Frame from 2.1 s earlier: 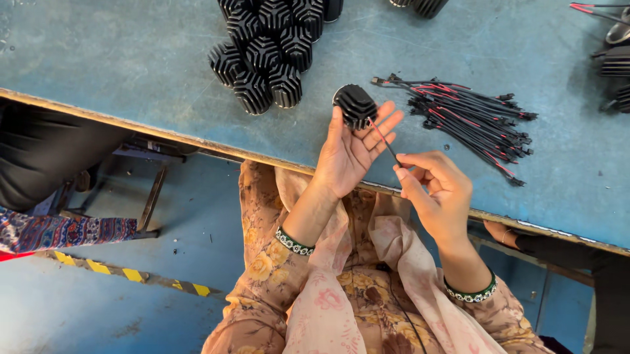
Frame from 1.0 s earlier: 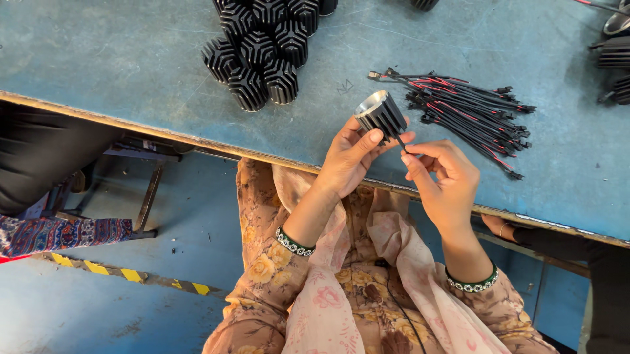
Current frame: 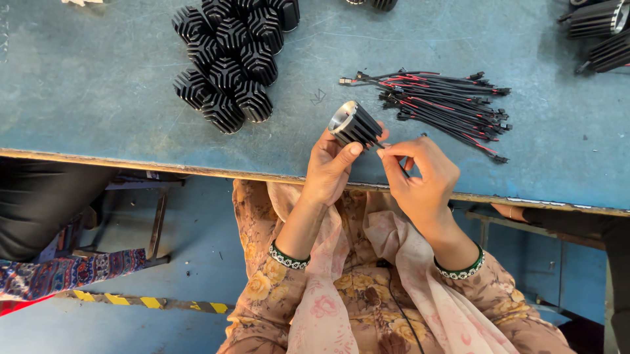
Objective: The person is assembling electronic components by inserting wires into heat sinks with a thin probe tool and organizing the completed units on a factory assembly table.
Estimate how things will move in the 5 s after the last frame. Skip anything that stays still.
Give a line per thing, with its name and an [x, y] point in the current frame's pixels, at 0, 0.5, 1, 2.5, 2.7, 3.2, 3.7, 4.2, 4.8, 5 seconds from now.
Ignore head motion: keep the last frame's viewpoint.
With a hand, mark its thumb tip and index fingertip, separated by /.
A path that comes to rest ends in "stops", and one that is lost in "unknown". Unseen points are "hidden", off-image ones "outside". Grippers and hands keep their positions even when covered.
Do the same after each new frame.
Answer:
black finned heat sink: [355, 126] [362, 129] [367, 134] hidden hidden hidden hidden hidden hidden hidden
black and red connector wire: [381, 148] [392, 157] [356, 114] hidden hidden hidden hidden hidden hidden hidden
black finned heat sink: hidden hidden hidden hidden hidden outside [422, 43] [332, 113] [327, 114] [322, 116]
black and red connector wire: hidden hidden hidden hidden hidden hidden hidden hidden [427, 120] [414, 157]
left hand: [360, 146]/[362, 115] [364, 147]/[362, 115] [374, 155]/[372, 126] [376, 159]/[375, 123] [377, 160]/[377, 127] [382, 159]/[379, 133] [369, 135]/[373, 118] [326, 123]/[344, 116] [308, 122]/[336, 112] [301, 121]/[334, 107]
right hand: [381, 149]/[391, 151] [392, 167]/[409, 139] [383, 159]/[401, 133] outside outside outside [440, 65]/[440, 57] [448, 121]/[454, 112] [460, 145]/[464, 141] [442, 172]/[448, 165]

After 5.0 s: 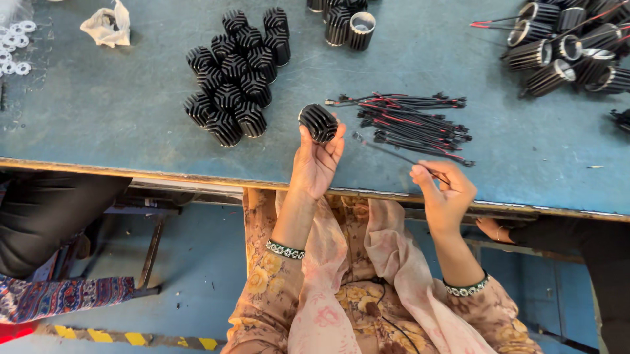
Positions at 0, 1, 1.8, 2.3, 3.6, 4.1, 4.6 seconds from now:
black finned heat sink: [318, 123] [315, 123] [330, 130] [331, 125] [340, 127] stops
black and red connector wire: [396, 155] [375, 162] [364, 159] [370, 162] stops
left hand: [301, 126]/[328, 117] [316, 145]/[329, 121] [340, 159]/[343, 124] [340, 154]/[338, 121] [343, 158]/[340, 122] [345, 159]/[343, 123] [351, 162]/[350, 127]
right hand: [419, 167]/[424, 161] [382, 163]/[376, 165] [358, 163]/[369, 155] [380, 175]/[382, 159] [385, 172]/[390, 171] [381, 170]/[386, 169] [378, 170]/[380, 171]

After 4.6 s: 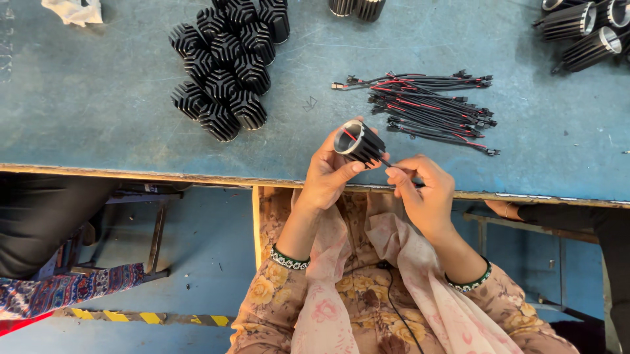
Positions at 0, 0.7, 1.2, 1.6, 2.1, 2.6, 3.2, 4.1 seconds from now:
black finned heat sink: [359, 143] [366, 142] [353, 167] [373, 171] [572, 80] outside outside outside
black and red connector wire: [386, 163] [356, 128] [391, 183] [470, 135] [608, 52] outside hidden hidden
black finned heat sink: [370, 8] [370, 8] [370, 8] [370, 8] [370, 8] [370, 8] [370, 8] [335, 145]
left hand: [363, 163]/[360, 120] [369, 165]/[366, 126] [377, 177]/[370, 135] [386, 188]/[381, 141] [381, 174]/[376, 129] [378, 171]/[380, 137] [378, 171]/[379, 139] [357, 153]/[331, 120]
right hand: [393, 169]/[394, 170] [394, 161]/[403, 152] [382, 140]/[380, 130] [410, 123]/[413, 120] [622, 45]/[617, 52] outside [379, 26]/outside [350, 170]/[356, 135]

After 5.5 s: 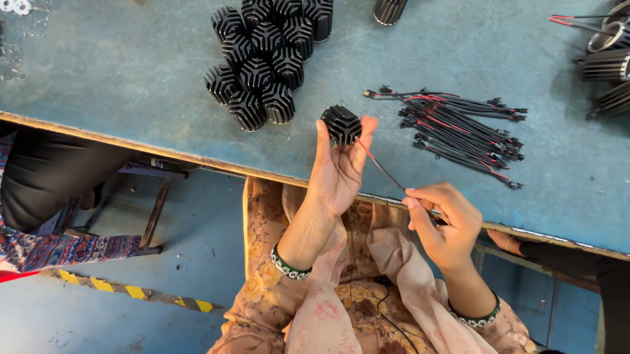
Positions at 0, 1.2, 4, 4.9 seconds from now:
black finned heat sink: [342, 126] [379, 157] hidden hidden
black and red connector wire: [386, 172] [417, 190] hidden hidden
left hand: [317, 124]/[360, 121] [388, 176]/[380, 141] [379, 164]/[381, 147] [381, 183]/[377, 162]
right hand: [413, 198]/[414, 191] [422, 198]/[431, 190] outside outside

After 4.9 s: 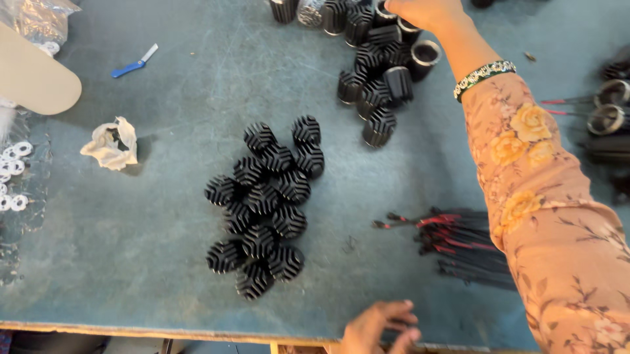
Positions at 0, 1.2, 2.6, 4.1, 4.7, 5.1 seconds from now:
black finned heat sink: hidden [459, 104] [409, 275] [400, 268] [379, 256] [363, 245]
black and red connector wire: hidden hidden hidden [498, 214] [533, 270] [440, 340]
black silver-rimmed heat sink: [386, 12] [479, 174] stops
black silver-rimmed heat sink: [408, 28] [458, 162] stops
left hand: [415, 325]/[405, 302] [409, 324]/[403, 301] [385, 281]/[421, 276] [398, 299]/[425, 283] [365, 275]/[403, 264] [340, 272]/[378, 254]
right hand: [389, 6]/[404, 9] [456, 88]/[469, 59] [431, 330]/[440, 326] [509, 229]/[510, 220] [557, 295]/[559, 303] outside

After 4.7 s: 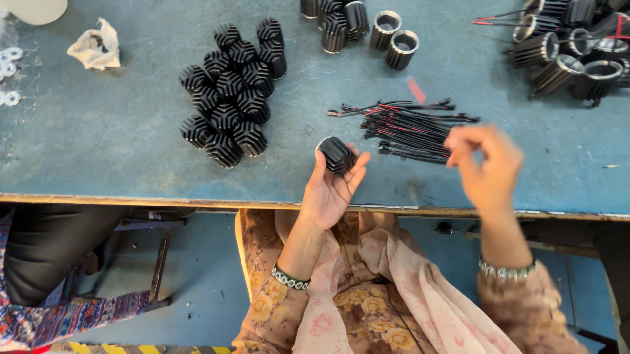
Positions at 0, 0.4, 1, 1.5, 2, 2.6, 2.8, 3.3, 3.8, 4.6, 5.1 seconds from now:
black finned heat sink: [336, 155] [322, 146] [318, 163] [318, 167] [321, 170] [322, 171] [323, 171] [331, 172] [325, 166] [342, 173] [342, 169]
black and red connector wire: [438, 120] [366, 179] [354, 190] [356, 194] [358, 195] [359, 194] [357, 192] [360, 189] [364, 189] [363, 189] [328, 149]
left hand: [316, 151]/[349, 146] [295, 149]/[327, 136] [302, 171]/[320, 140] [300, 177]/[318, 146] [303, 180]/[322, 147] [305, 180]/[322, 149] [305, 180]/[322, 150] [316, 182]/[331, 149] [316, 174]/[325, 143] [338, 185]/[345, 151] [353, 184]/[343, 149]
right hand: [455, 137]/[455, 143] [386, 196]/[388, 190] [377, 205]/[379, 198] [380, 208]/[381, 202] [380, 208]/[380, 202] [382, 207]/[383, 199] [379, 205]/[380, 199] [371, 195]/[376, 188] [374, 199]/[378, 189] [365, 195]/[373, 195] [363, 169]/[365, 147]

